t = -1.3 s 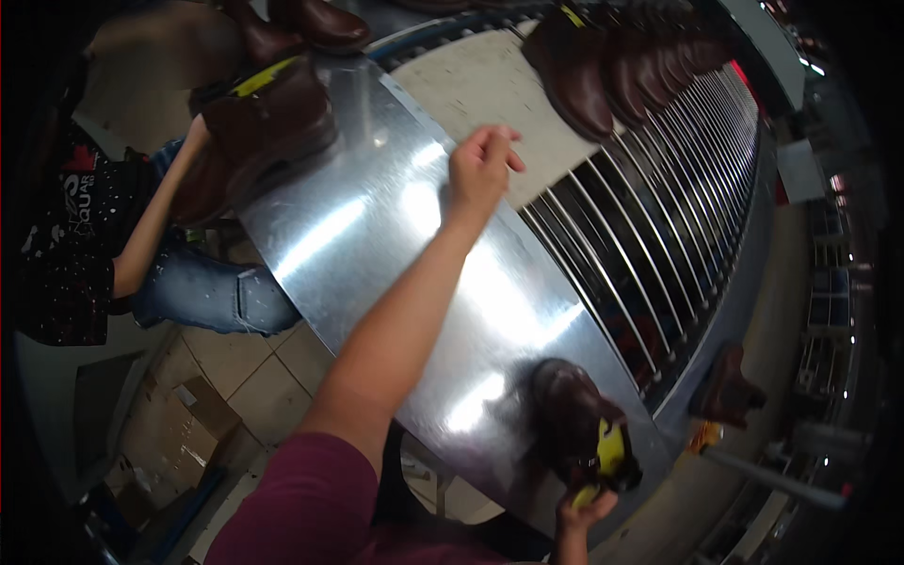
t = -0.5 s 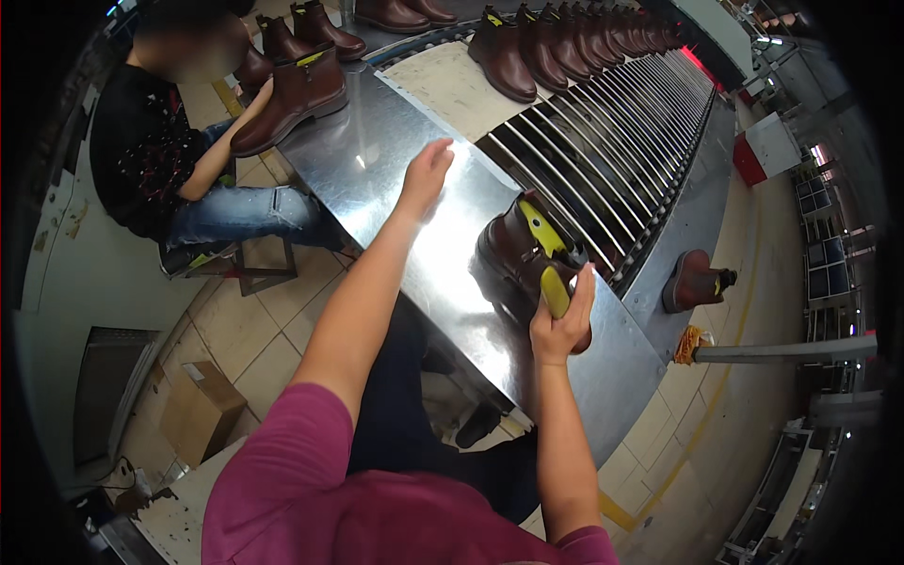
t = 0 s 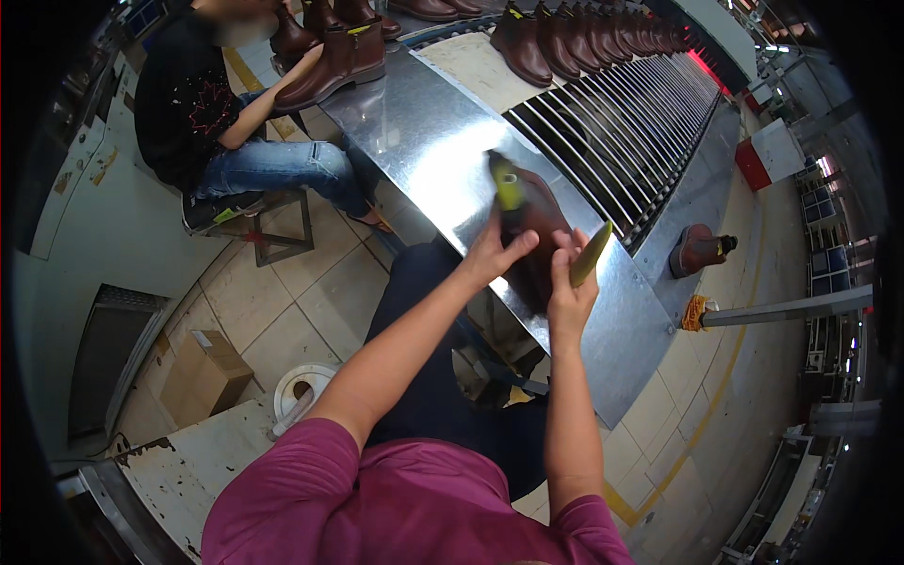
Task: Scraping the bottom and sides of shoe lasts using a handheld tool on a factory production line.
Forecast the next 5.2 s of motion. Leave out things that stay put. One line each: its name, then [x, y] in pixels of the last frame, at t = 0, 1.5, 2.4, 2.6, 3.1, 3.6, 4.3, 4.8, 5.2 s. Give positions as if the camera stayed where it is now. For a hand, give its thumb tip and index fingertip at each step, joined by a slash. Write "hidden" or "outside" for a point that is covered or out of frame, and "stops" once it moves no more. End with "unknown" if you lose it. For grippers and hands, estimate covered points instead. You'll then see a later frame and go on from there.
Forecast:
brown leather ankle boot on a yellow-green last: [531, 226] [456, 292] [460, 296] [462, 295] [463, 288] [524, 298] [507, 306] [536, 304] [531, 296]
olive-green handheld scraper: [590, 254] [607, 318] [594, 272] [580, 282] [567, 281] [608, 315] [594, 294] [608, 302] [605, 299]
left hand: [534, 236]/[518, 194] [436, 325]/[436, 255] [447, 330]/[443, 245] [448, 334]/[449, 247] [450, 312]/[452, 255] [510, 300]/[528, 259] [488, 284]/[498, 281] [512, 313]/[540, 299] [518, 292]/[528, 267]
right hand: [562, 250]/[578, 232] [611, 337]/[607, 308] [616, 259]/[606, 238] [598, 255]/[578, 256] [576, 252]/[561, 259] [623, 288]/[606, 289] [601, 263]/[589, 270] [605, 280]/[593, 287] [605, 274]/[592, 280]

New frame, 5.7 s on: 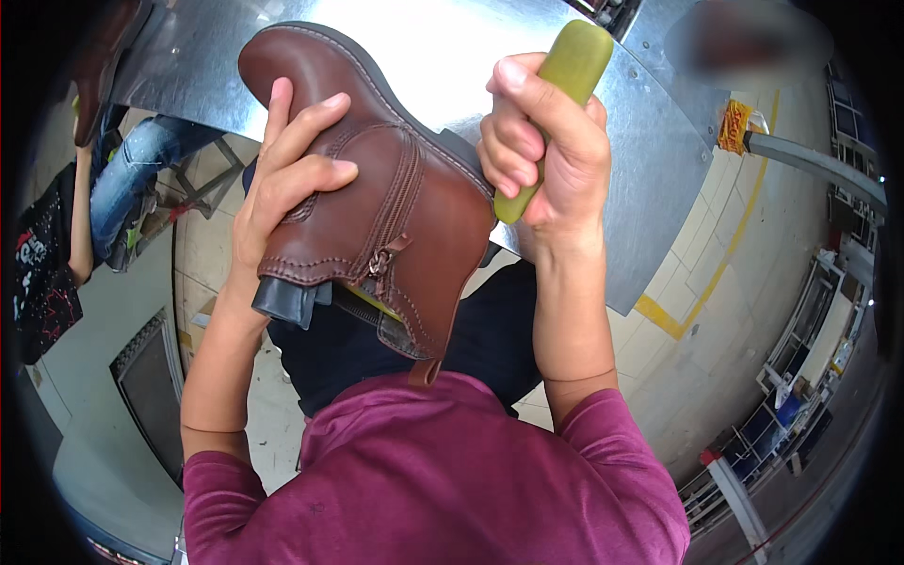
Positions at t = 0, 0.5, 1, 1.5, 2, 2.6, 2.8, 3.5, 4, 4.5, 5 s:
brown leather ankle boot on a yellow-green last: [376, 198] [380, 188] [378, 195] [385, 182] [388, 174] [373, 188] [371, 192] [324, 197] [323, 220] [341, 225] [336, 228]
olive-green handheld scraper: [551, 120] [477, 81] [498, 81] [562, 103] [610, 164] [573, 195] [579, 202] [590, 197] [556, 102] [530, 90] [555, 103]
left hand: [366, 215]/[347, 168] [356, 194]/[349, 147] [348, 195]/[341, 150] [356, 184]/[355, 127] [358, 176]/[367, 108] [347, 178]/[342, 120] [347, 184]/[339, 126] [305, 237]/[255, 203] [333, 251]/[256, 223] [316, 235]/[280, 227] [317, 233]/[268, 217]
right hand: [511, 70]/[502, 84] [398, 84]/[415, 96] [439, 37]/[449, 61] [525, 57]/[505, 73] [601, 114]/[586, 118] [581, 144]/[566, 158] [588, 151]/[575, 163] [619, 149]/[578, 166] [587, 45]/[546, 82] [560, 31]/[527, 71] [579, 44]/[557, 85]

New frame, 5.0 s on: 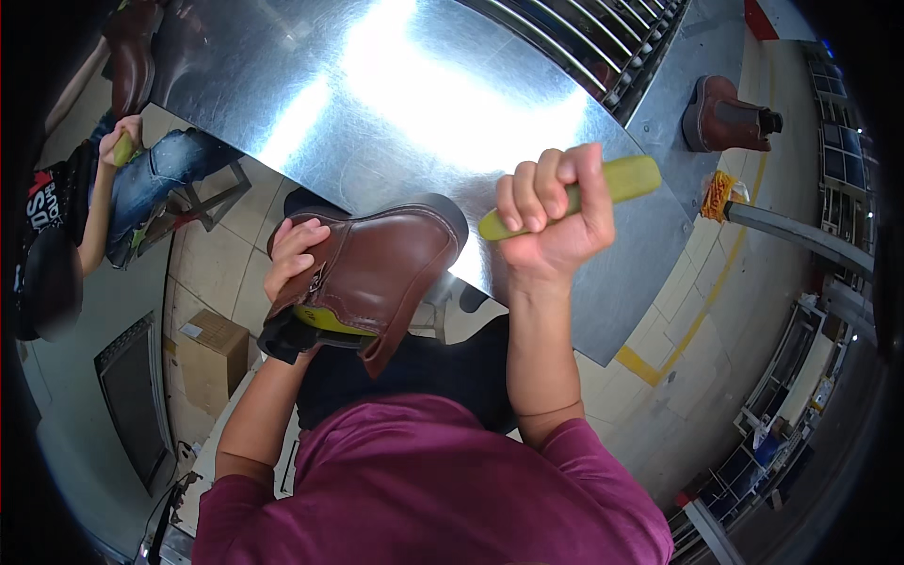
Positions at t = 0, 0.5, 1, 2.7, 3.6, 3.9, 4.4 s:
brown leather ankle boot on a yellow-green last: [364, 275] [362, 287] [363, 283] [377, 252] [388, 256] [379, 246] [380, 211]
olive-green handheld scraper: [571, 198] [538, 197] [528, 193] [593, 277] [563, 218] [477, 128] outside
left hand: [344, 276]/[303, 257] [325, 274]/[308, 265] [334, 279]/[315, 267] [348, 236]/[352, 215] [375, 270]/[362, 247] [366, 271]/[379, 254] [393, 302]/[402, 258]
right hand: [597, 148]/[574, 184] [557, 150]/[536, 182] [562, 144]/[523, 176] [609, 240]/[581, 245] [535, 170]/[524, 185] [427, 89]/[438, 111] outside

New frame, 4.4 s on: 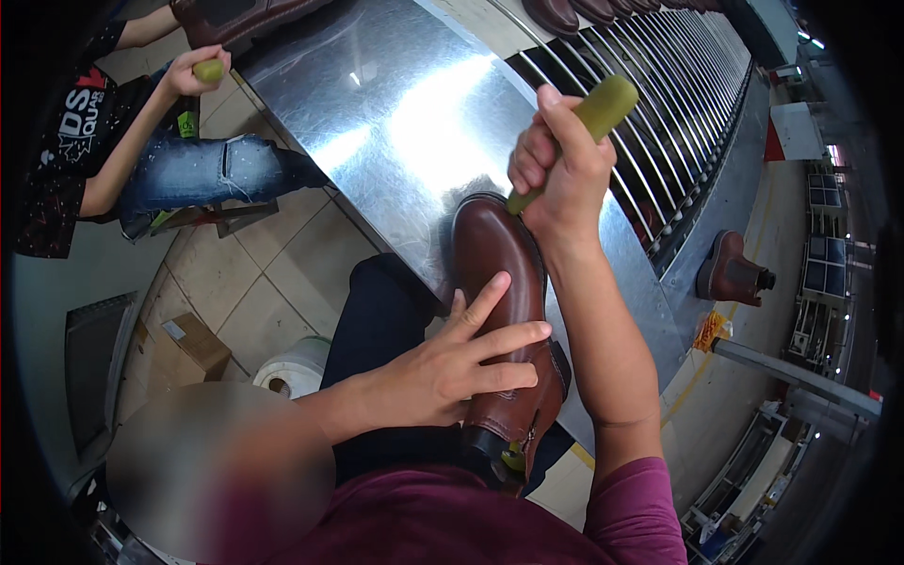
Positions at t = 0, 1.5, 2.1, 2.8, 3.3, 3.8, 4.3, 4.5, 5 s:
brown leather ankle boot on a yellow-green last: [506, 332] [578, 344] [576, 329] [571, 314] [570, 303] [571, 305] [564, 335] [551, 340] [436, 313]
olive-green handheld scraper: [569, 144] [632, 411] [635, 409] [639, 400] [635, 398] [637, 400] stops
left hand: [490, 404]/[531, 379] [616, 341]/[612, 264] [617, 325]/[608, 246] [582, 314]/[578, 253] [588, 288]/[577, 239] [553, 299]/[610, 253] [528, 343]/[594, 305] [526, 339]/[578, 310] [420, 336]/[391, 289]
right hand: [549, 92]/[549, 118] [648, 397]/[642, 390] [646, 394]/[640, 387] [647, 382]/[639, 376] [643, 380]/[635, 372] [646, 384]/[635, 376] [644, 387]/[640, 374] stops

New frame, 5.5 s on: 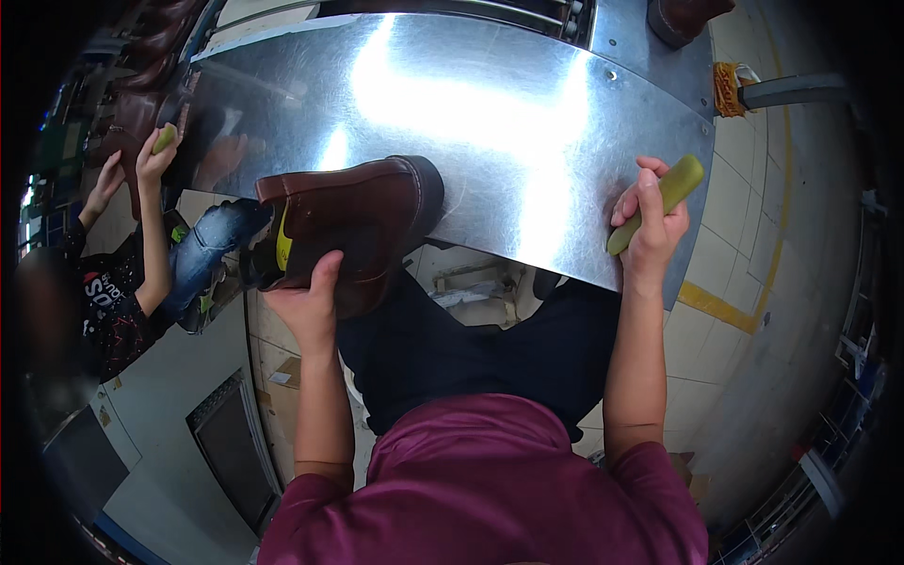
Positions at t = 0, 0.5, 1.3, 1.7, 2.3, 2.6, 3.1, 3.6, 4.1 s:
brown leather ankle boot on a yellow-green last: [345, 229] [411, 227] [419, 212] [425, 204] [417, 219] [418, 222] [412, 218] stops
olive-green handheld scraper: [655, 203] [651, 202] [582, 164] [518, 124] [556, 150] [515, 131] [485, 119] [555, 137] [572, 188]
left hand: [336, 252]/[286, 225] [383, 267]/[374, 227] [413, 236]/[393, 180] [412, 230]/[399, 168] [407, 233]/[378, 174] [407, 234]/[375, 184] [405, 234]/[377, 192] unknown
right hand: [646, 172]/[637, 162] [639, 172]/[631, 160] [531, 138]/[519, 133] [449, 122]/[465, 115] [553, 73]/[530, 98] [470, 93]/[476, 110] [429, 87]/[442, 104] [536, 81]/[517, 98] [570, 133]/[553, 142]

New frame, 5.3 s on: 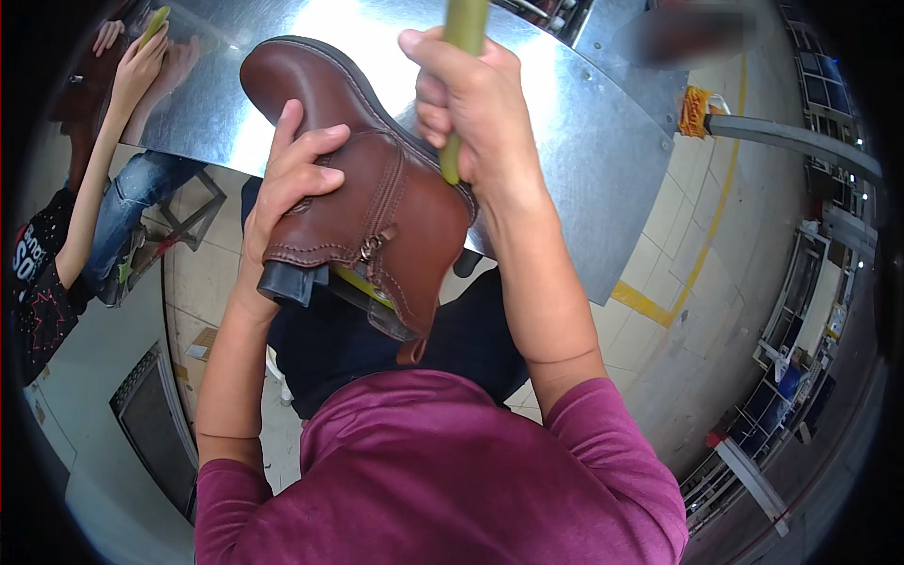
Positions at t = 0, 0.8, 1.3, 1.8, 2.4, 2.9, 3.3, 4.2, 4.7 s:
brown leather ankle boot on a yellow-green last: [367, 195] [336, 180] [337, 171] [406, 203] [416, 200] [402, 232] [422, 199] [423, 195] [432, 192]
olive-green handheld scraper: [459, 82] [518, 240] [519, 236] [556, 256] [698, 472] [672, 307] [631, 243] [612, 165] [648, 178]
left hand: [351, 219]/[336, 177] [328, 224]/[239, 173] [329, 220]/[240, 161] [387, 244]/[395, 193] [393, 228]/[390, 153] [388, 250]/[363, 215] [408, 227]/[409, 159] [417, 224]/[398, 167] [418, 205]/[404, 134]
right hand: [414, 40]/[428, 58] [482, 204]/[510, 146] [488, 195]/[510, 143] [533, 229]/[533, 210] [688, 516]/[688, 492] [678, 301]/[659, 257] [663, 220]/[640, 171] [557, 163]/[541, 155] [651, 151]/[612, 150]

